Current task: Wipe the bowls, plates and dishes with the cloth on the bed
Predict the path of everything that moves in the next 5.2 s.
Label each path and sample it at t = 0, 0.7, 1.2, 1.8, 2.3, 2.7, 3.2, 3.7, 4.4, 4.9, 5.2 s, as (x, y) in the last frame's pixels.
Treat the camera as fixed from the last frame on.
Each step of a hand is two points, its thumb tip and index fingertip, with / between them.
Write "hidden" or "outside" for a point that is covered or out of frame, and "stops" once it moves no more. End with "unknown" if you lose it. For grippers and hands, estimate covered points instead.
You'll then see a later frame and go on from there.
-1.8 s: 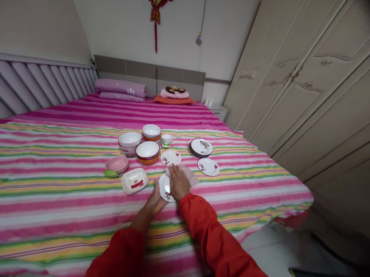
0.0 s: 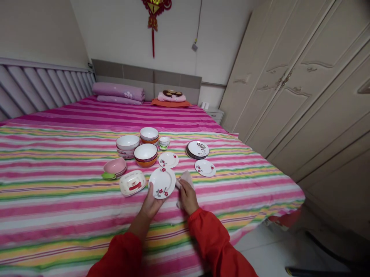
pale pink cloth: (185, 181) (181, 188) (181, 188) (181, 188) (181, 188) (181, 188) (181, 188) (184, 189) (162, 183) (167, 175) (177, 186)
white plate with red flowers: (162, 183) (177, 179) (207, 168) stops
white plate with red flowers: (168, 159) (168, 159) (168, 159) (168, 159) (168, 160) (168, 166) (170, 177) (170, 181) (172, 181) (170, 185) (173, 185)
left hand: (154, 182)/(158, 178) (159, 182)/(166, 177) (159, 181)/(168, 177) (159, 180)/(168, 177) (159, 180)/(167, 176) (157, 179)/(167, 177) (164, 184)/(165, 176) (165, 187)/(165, 178) (166, 189)/(167, 180) (167, 193)/(166, 176) (166, 186)/(168, 178)
right hand: (181, 186)/(177, 179) (187, 176)/(191, 184) (212, 168)/(213, 174) (201, 167)/(201, 175) (173, 161)/(173, 164) (173, 166)/(172, 169) (176, 187)/(178, 192) (185, 196)/(184, 187) (165, 196)/(159, 185) (172, 177)/(169, 169) (178, 196)/(172, 184)

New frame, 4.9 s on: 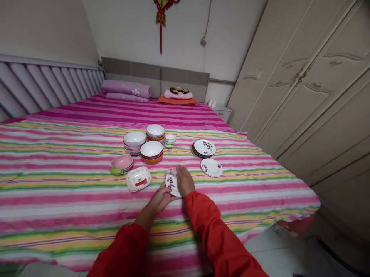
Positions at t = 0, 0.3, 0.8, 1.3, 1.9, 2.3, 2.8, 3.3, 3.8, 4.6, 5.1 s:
pale pink cloth: (173, 174) (183, 186) (175, 172) (185, 188) (179, 173) (187, 187) (185, 173) (194, 182) (172, 173) (177, 172) (180, 190)
white plate with red flowers: (175, 183) (178, 183) (178, 184) (179, 184) (177, 186) (178, 182) (186, 180) (176, 184) (174, 185) (174, 184) (174, 182)
left hand: (172, 191)/(171, 174) (171, 183)/(174, 176) (172, 183)/(172, 174) (169, 180)/(175, 177) (172, 184)/(173, 177) (170, 183)/(172, 176) (163, 177)/(170, 174) (169, 180)/(173, 175) (166, 177)/(173, 171) (164, 177)/(172, 173) (161, 177)/(174, 176)
right hand: (177, 175)/(175, 167) (183, 194)/(177, 182) (174, 177)/(169, 168) (177, 199)/(174, 185) (179, 178)/(177, 168) (174, 199)/(173, 185) (188, 178)/(183, 178) (195, 175)/(193, 176) (172, 173)/(170, 172) (179, 172)/(174, 170) (173, 200)/(166, 192)

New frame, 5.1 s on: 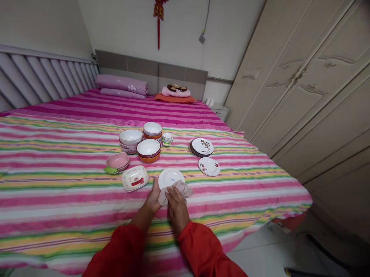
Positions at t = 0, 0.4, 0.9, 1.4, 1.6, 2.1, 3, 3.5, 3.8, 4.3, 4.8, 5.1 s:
pale pink cloth: (178, 190) (170, 175) (179, 184) (177, 178) (179, 187) (176, 175) (178, 177) (174, 190) (179, 178) (180, 183) (178, 182) (172, 171)
right hand: (171, 200)/(163, 191) (166, 173)/(162, 170) (180, 190)/(177, 181) (175, 182)/(173, 174) (176, 193)/(173, 183) (176, 181)/(174, 172) (179, 173)/(174, 168) (171, 199)/(165, 188) (161, 179)/(158, 172) (181, 185)/(178, 175) (162, 183)/(159, 180) (172, 172)/(170, 166)

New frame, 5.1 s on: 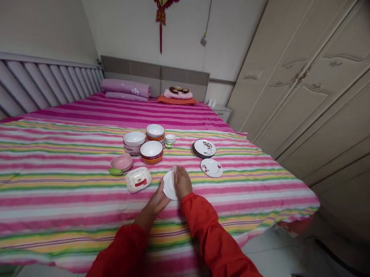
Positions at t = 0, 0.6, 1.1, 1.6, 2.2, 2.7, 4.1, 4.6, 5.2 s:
pale pink cloth: (175, 172) (172, 184) (183, 183) (203, 187) (203, 187) (203, 187) (170, 186) (175, 187) (175, 187)
white plate with red flowers: (173, 185) (174, 182) (173, 184) (173, 183) (214, 164) (212, 167) stops
cream rectangular dish with red pattern: (138, 179) (138, 179) (138, 179) (138, 179) (138, 179) (138, 179) (138, 179) (138, 180) (182, 169)
left hand: (164, 178)/(174, 171) (163, 178)/(172, 173) (161, 179)/(169, 172) (161, 178)/(169, 174) (159, 178)/(172, 175) (159, 178)/(172, 175) (130, 187)/(127, 191) (137, 185)/(135, 187) (162, 176)/(161, 174)
right hand: (175, 173)/(172, 167) (169, 188)/(166, 177) (186, 173)/(181, 170) (183, 179)/(183, 187) (217, 170)/(214, 170) (216, 175)/(213, 173) (159, 195)/(159, 186) (154, 179)/(154, 178) (188, 170)/(187, 175)

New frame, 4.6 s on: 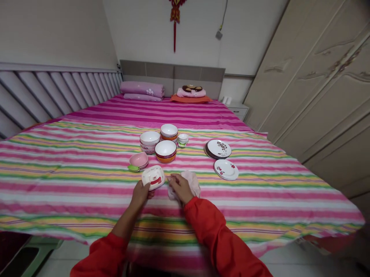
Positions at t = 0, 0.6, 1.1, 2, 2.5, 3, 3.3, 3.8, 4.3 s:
pale pink cloth: (188, 185) (188, 185) (188, 185) (183, 185) (197, 180) (196, 178) (197, 178) (197, 182) (196, 184)
cream rectangular dish with red pattern: (153, 177) (195, 168) (228, 163) stops
small white sauce dish: (183, 137) (183, 137) (183, 137) (183, 137) (183, 137) (183, 137) (184, 138) (184, 153) (178, 169)
stack of small dishes with green leaf handles: (183, 142) (183, 142) (183, 142) (183, 142) (183, 142) (183, 141) (184, 142) (184, 158) (179, 175)
left hand: (153, 182)/(151, 183) (176, 175)/(175, 173) (165, 182)/(165, 180) (165, 182)/(166, 181) (185, 156)/(186, 148) (189, 147)/(186, 144) (189, 153)/(186, 150) (183, 166)/(182, 167) (171, 187)/(175, 184)
right hand: (169, 177)/(169, 176) (201, 170)/(200, 175) (234, 168)/(230, 171) (179, 193)/(182, 180) (208, 181)/(205, 179) (205, 179)/(203, 179) stops

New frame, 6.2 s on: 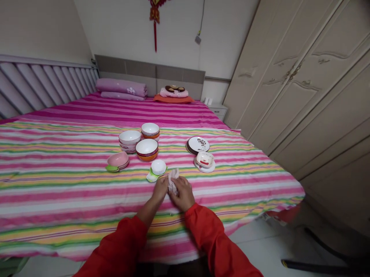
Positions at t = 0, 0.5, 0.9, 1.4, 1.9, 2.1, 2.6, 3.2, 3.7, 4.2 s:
small white sauce dish: (166, 175) (170, 181) (171, 179) (170, 180) (169, 181) (169, 181) (169, 181) (168, 181) (170, 181) (171, 182)
right hand: (172, 189)/(170, 179) (173, 187)/(169, 181) (176, 187)/(171, 184) (177, 188)/(171, 185) (176, 190)/(169, 184) (174, 190)/(169, 183) (175, 186)/(170, 184) (172, 186)/(168, 179) (173, 185)/(167, 173) (180, 183)/(176, 175)

